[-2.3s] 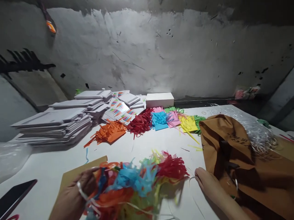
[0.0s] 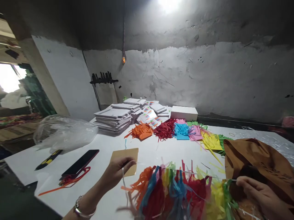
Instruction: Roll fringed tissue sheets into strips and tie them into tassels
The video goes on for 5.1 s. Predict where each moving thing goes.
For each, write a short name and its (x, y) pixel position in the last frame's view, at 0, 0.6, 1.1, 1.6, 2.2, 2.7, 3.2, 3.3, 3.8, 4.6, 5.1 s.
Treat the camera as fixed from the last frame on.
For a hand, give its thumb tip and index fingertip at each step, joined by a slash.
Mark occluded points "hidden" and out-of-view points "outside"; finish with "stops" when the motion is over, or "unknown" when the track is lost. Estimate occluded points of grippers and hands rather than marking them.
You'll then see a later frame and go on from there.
multicolored tissue tassel garland on white ribbon: (177, 194) (180, 201) (184, 199) (187, 208) (193, 215) (188, 209) (194, 210) (196, 214) (193, 199) outside outside
left hand: (134, 163)/(133, 168) (177, 178)/(173, 184) (134, 155)/(138, 149) (178, 189)/(179, 194) (194, 186)/(192, 189) (195, 180)/(190, 183) (199, 207)/(197, 208) (199, 206)/(198, 204) (194, 199)/(202, 192) (193, 204)/(195, 192) (180, 183)/(178, 190)

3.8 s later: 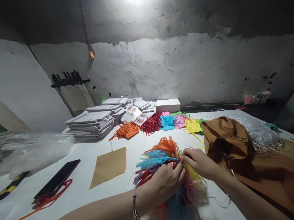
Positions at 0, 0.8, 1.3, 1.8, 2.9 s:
multicolored tissue tassel garland on white ribbon: (174, 174) (166, 195) (164, 195) (121, 162) (164, 181)
left hand: (178, 175)/(184, 167) (173, 178)/(175, 169) (162, 165)/(162, 171) (135, 142)/(133, 148) (170, 188)/(163, 154)
right hand: (181, 156)/(184, 163) (182, 167)/(187, 178) (196, 162)/(201, 170) (205, 147)/(202, 142) (160, 184)/(160, 170)

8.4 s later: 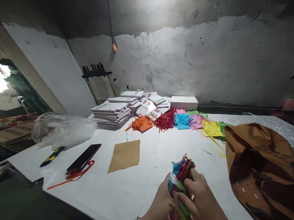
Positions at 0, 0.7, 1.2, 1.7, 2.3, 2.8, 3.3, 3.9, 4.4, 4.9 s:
multicolored tissue tassel garland on white ribbon: (180, 186) (162, 183) hidden hidden hidden (189, 170) (136, 190) (109, 199) stops
left hand: (194, 202)/(188, 176) (164, 163)/(167, 165) unknown
right hand: (179, 191)/(180, 191) (182, 205)/(180, 186) outside outside unknown

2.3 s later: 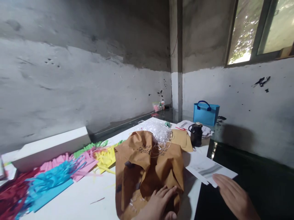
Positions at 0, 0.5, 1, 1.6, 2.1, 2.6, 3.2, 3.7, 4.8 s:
flat white printed packaging box with hang tab: (212, 170) outside hidden hidden hidden hidden hidden hidden hidden
left hand: (177, 219)/(177, 189) outside unknown

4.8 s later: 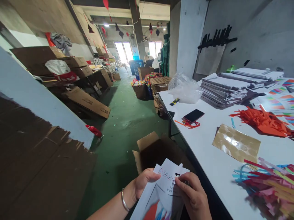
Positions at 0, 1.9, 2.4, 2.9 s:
flat white printed packaging box with hang tab: (158, 197) outside hidden hidden

